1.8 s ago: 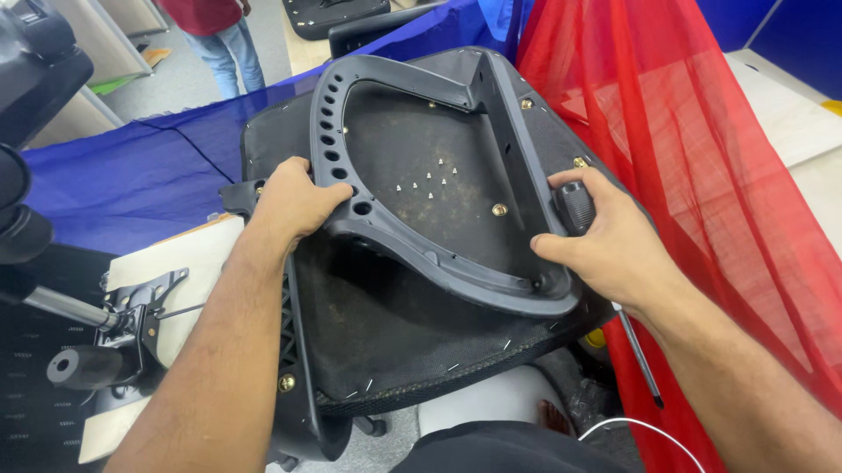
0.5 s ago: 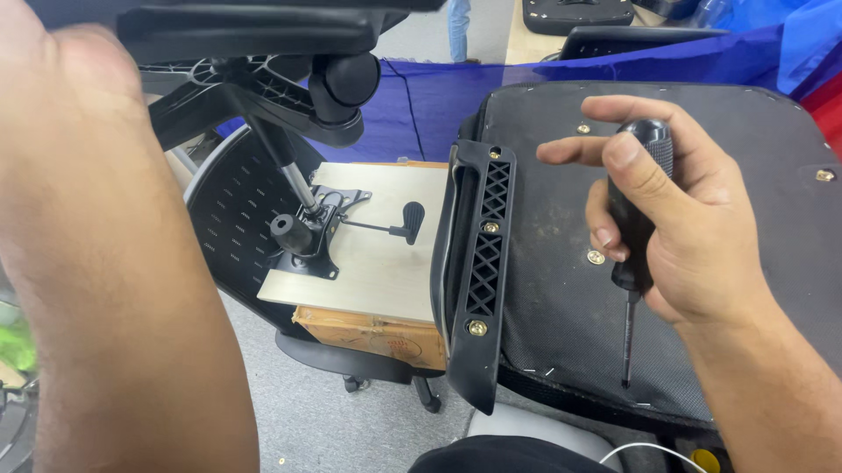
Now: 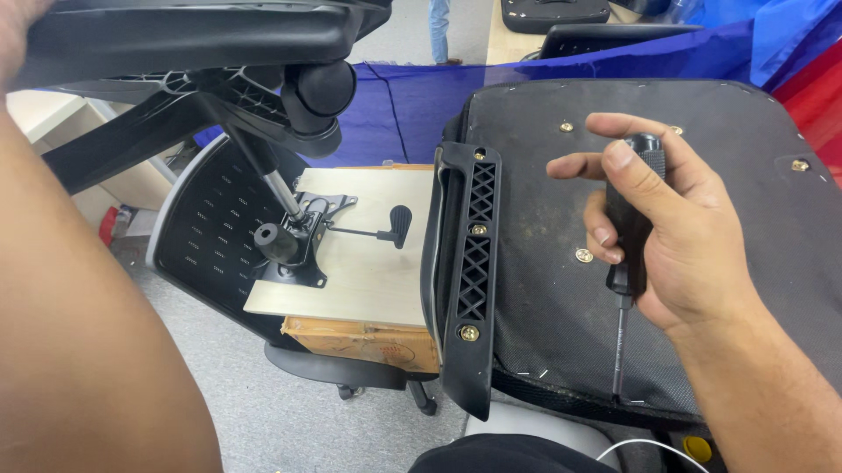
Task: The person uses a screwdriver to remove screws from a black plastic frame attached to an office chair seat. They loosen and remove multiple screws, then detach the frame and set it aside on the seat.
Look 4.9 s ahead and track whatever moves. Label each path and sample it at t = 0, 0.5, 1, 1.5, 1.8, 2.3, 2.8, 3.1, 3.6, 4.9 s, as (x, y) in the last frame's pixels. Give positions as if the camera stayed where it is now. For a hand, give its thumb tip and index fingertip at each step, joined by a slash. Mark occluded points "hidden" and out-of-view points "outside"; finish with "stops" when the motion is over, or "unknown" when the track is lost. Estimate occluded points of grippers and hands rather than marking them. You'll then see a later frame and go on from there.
black-handled screwdriver: (629, 256) (734, 277) outside outside (782, 259) (542, 208) (486, 232) (477, 245) (462, 274) (476, 265)
black plastic loop armrest: (184, 33) (236, 29) (324, 96) hidden hidden hidden hidden hidden hidden hidden
left hand: (282, 247)/(271, 231) (336, 189)/(309, 160) (507, 300)/(462, 254) (492, 346)/(445, 326) (485, 343)/(443, 333) (466, 312)/(450, 325) (442, 313)/(448, 323) (441, 312)/(451, 325) (457, 326)/(440, 299) (486, 307)/(477, 300)
right hand: (620, 146)/(597, 127) (813, 148)/(749, 129) outside outside outside (663, 159)/(545, 153) (563, 162)/(472, 194) (541, 175)/(462, 211) (482, 181)/(458, 271) (487, 154)/(491, 223)

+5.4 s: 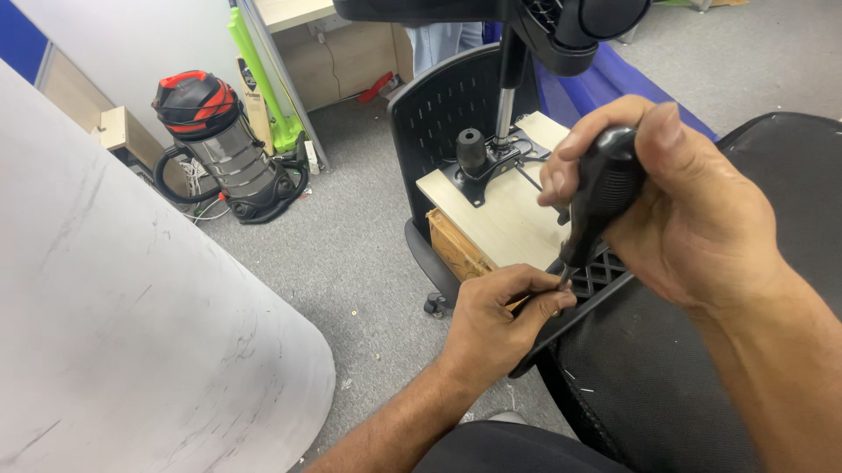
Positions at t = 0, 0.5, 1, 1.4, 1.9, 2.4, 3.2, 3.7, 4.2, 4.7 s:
black-handled screwdriver: (592, 217) (619, 219) (612, 215) (618, 204) (624, 206) (621, 206) (612, 208) (623, 208) (591, 203) (586, 201)
left hand: (568, 299)/(564, 291) (568, 303)/(573, 287) (579, 301)/(548, 300) (586, 297)/(553, 294) (578, 295)/(578, 282) (582, 306)/(552, 300) (581, 302)/(562, 297) (587, 317)/(558, 298) (571, 315)/(560, 295) (566, 314)/(547, 304)
right hand: (685, 120)/(606, 182) (736, 128)/(607, 149) (610, 154)/(612, 125) (586, 147)/(610, 126) (584, 149)/(617, 116) (569, 160)/(614, 113) (553, 176)/(597, 116) (565, 166)/(604, 111) (651, 120)/(625, 97) (580, 145)/(608, 85)

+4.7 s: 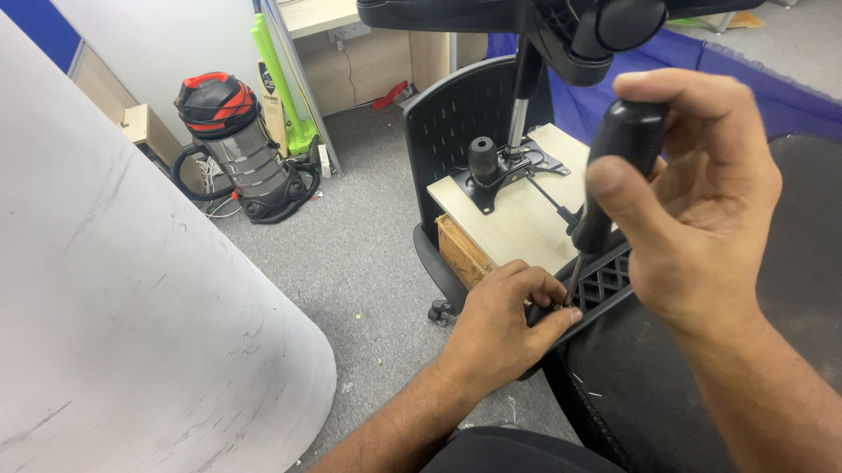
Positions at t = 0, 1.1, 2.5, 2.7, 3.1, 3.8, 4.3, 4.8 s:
black-handled screwdriver: (605, 204) (602, 200) (643, 328) (645, 322) (648, 322) (653, 374) (692, 248) (786, 150)
brass screw: (563, 309) (554, 304) (568, 305) (561, 310) (563, 299) (825, 279) hidden hidden
left hand: (577, 319)/(559, 310) (572, 318)/(552, 307) (601, 320)/(568, 306) (596, 329)/(575, 297) (599, 306)/(554, 302) (805, 286)/(807, 255) (609, 202)/(615, 198) (649, 309)/(629, 218)
right hand: (603, 149)/(632, 92) (590, 166)/(632, 87) (630, 254)/(616, 214) (644, 243)/(621, 211) (639, 245)/(620, 213) (572, 303)/(563, 299) (721, 205)/(702, 163) outside

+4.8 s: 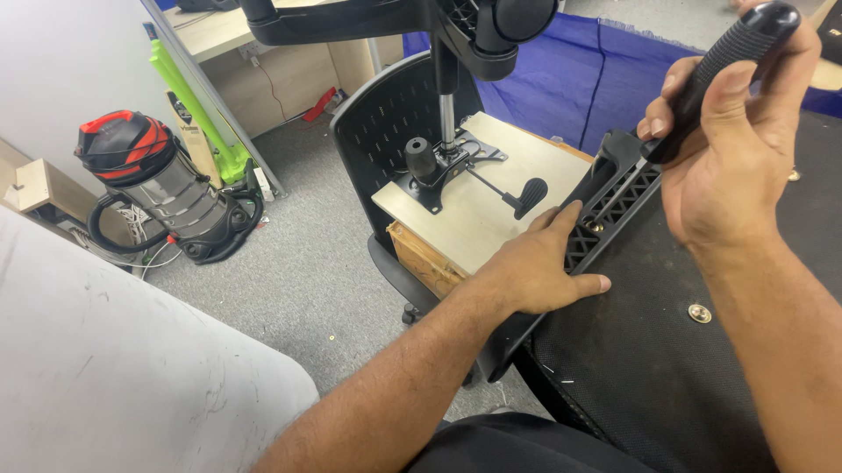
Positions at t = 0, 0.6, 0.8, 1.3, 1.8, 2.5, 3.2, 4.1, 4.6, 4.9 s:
black-handled screwdriver: (687, 121) (682, 119) (681, 126) (659, 125) (663, 133) (648, 128) (655, 123) (681, 122) (661, 127) (663, 124)
left hand: (600, 287)/(567, 201) (597, 284)/(565, 205) (599, 288)/(567, 204) (609, 269)/(573, 206) (603, 225)/(594, 211) (608, 225)/(595, 213) (611, 224)/(595, 208) (611, 225)/(598, 211) (612, 225)/(594, 217) (612, 237)/(592, 224)
right hand: (739, 91)/(744, 50) (729, 82)/(728, 43) (786, 72)/(694, 88) (732, 83)/(669, 92) (765, 78)/(650, 120) (768, 32)/(668, 95) (789, 21)/(659, 77) (774, 8)/(688, 89) (797, 34)/(671, 93) (781, 12)/(681, 103)

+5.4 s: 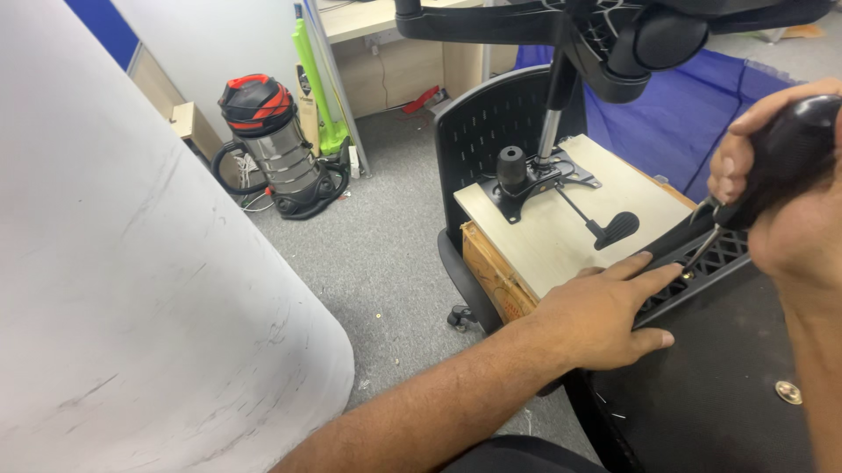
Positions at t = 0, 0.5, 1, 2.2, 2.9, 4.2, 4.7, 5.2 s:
black-handled screwdriver: (756, 191) (774, 204) (774, 183) (774, 193) (764, 195) (821, 120) (819, 115) (833, 124)
left hand: (663, 345)/(675, 270) (663, 351)/(669, 278) (672, 349)/(666, 271) (675, 350)/(675, 276) (675, 352)/(676, 276) (701, 265)/(698, 258) (689, 264)/(705, 258) (685, 258)/(684, 253)
right hand: outside/(751, 164) outside/(776, 148) (838, 137)/(777, 148) (828, 138)/(775, 150) (821, 136)/(767, 155) (785, 105)/outside (798, 113)/outside (765, 129)/outside

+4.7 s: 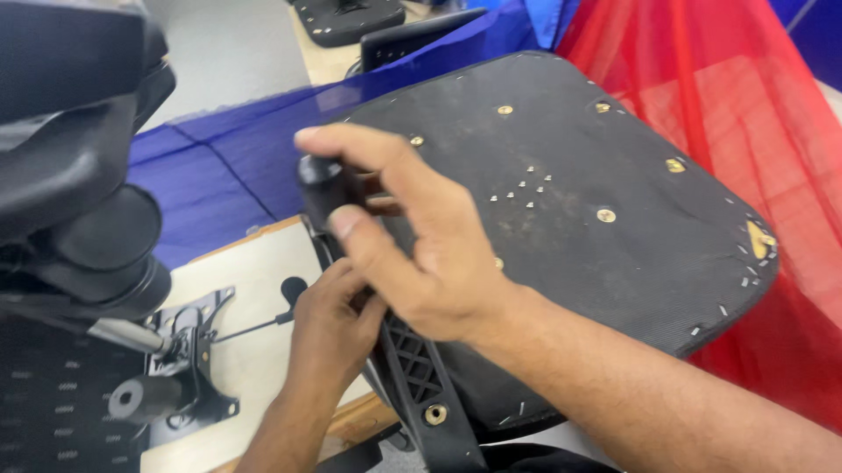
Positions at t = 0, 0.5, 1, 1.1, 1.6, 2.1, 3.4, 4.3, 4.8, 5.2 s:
black-handled screwdriver: (335, 217) (346, 204) (294, 189) (298, 181) (281, 227) (313, 175) (317, 178) (299, 177) (310, 179) (312, 181)
left hand: (391, 290)/(388, 274) (381, 286)/(374, 282) (386, 282)/(378, 281) (389, 282)/(378, 284) (370, 272)/(370, 268) (387, 280)/(366, 285) (388, 277)/(379, 280) (387, 276)/(384, 271) (378, 284)/(375, 273) (379, 281)/(372, 274)
right hand: (323, 228)/(310, 139) (318, 244)/(326, 130) (286, 219)/(270, 119) (296, 211)/(273, 103) (255, 262)/(224, 167) (291, 193)/(302, 100) (297, 200)/(296, 99) (298, 204)/(290, 111) (309, 198)/(305, 107) (281, 217)/(298, 108)

